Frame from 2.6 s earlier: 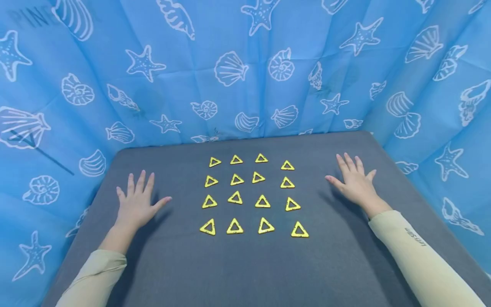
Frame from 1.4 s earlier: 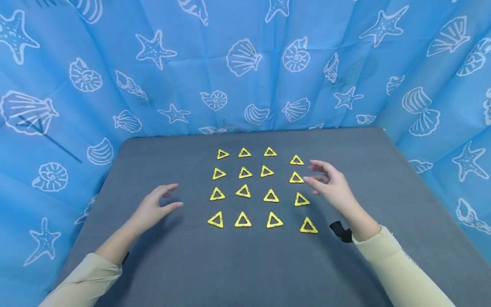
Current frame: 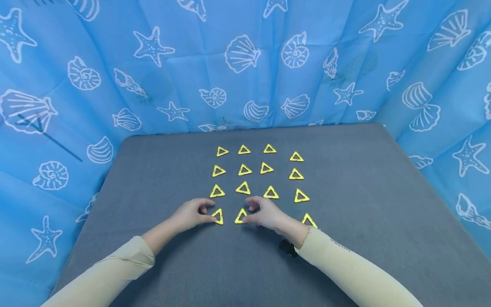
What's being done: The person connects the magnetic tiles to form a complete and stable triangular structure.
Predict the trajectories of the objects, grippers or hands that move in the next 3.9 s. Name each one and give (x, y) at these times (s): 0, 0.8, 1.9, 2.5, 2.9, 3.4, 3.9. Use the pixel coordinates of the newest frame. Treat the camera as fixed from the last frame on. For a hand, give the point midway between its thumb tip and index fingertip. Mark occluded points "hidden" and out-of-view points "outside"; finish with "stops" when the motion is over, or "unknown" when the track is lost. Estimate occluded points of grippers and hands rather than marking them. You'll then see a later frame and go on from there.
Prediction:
yellow triangular magnetic tile: (242, 217) (241, 216) (244, 215) (241, 209) (236, 205) stops
left hand: (220, 212) (224, 214) (226, 215) (226, 214) (228, 211) stops
right hand: (249, 209) (246, 214) (250, 216) (246, 207) (240, 203) stops

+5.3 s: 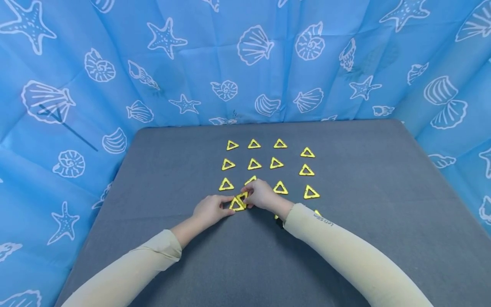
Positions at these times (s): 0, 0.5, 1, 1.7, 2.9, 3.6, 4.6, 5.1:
right hand: (246, 197) (245, 198) (245, 196) (243, 197) (248, 198) (252, 197) (280, 197) (282, 205)

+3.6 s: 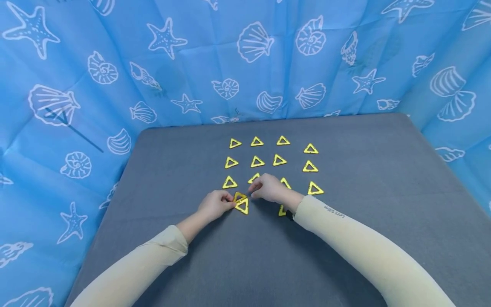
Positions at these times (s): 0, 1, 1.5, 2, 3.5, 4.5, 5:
yellow triangular magnetic tile: (284, 211) (284, 211) (284, 211) (285, 209) (285, 209) (275, 195) (266, 195)
right hand: (255, 194) (283, 194) (285, 202) (287, 206) (289, 208) (277, 196) (267, 195)

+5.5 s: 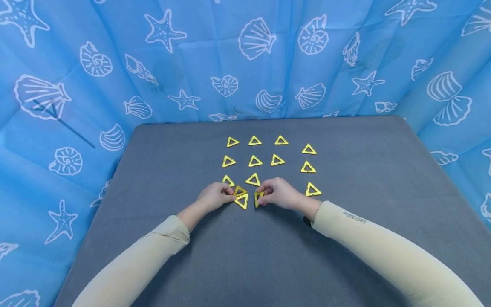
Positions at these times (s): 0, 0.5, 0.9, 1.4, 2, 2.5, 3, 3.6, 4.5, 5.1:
yellow triangular magnetic tile: (259, 198) (255, 198) (252, 198) (251, 197) (250, 195) stops
right hand: (262, 197) (257, 198) (254, 198) (253, 199) (254, 196) (254, 194) (252, 193) (253, 193) (252, 192) (249, 193)

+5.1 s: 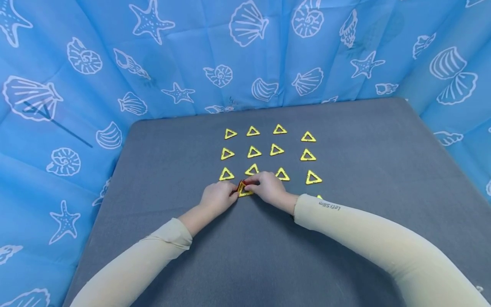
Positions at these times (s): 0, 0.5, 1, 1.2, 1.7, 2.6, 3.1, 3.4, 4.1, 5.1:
left hand: (243, 196) (244, 192) (249, 187) (248, 187) (248, 188) (247, 192) stops
right hand: (248, 185) (252, 186) (253, 187) (253, 186) (264, 185) (313, 192) (323, 199) (322, 202) (323, 204) (315, 201)

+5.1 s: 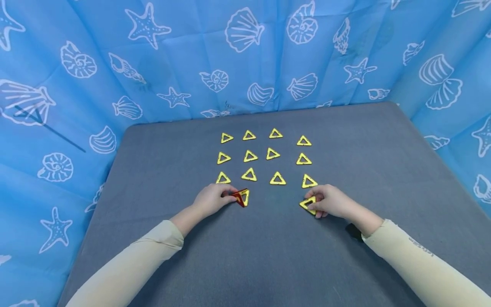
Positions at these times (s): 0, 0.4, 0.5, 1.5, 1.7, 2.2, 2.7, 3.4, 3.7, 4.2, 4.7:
yellow triangular magnetic tile: (309, 205) (299, 201) (297, 198) (270, 196) (267, 195) (261, 196) (258, 197) (256, 196) stops
right hand: (311, 204) (303, 197) (301, 196) (275, 193) (272, 193) (266, 195) (263, 195) (259, 195) stops

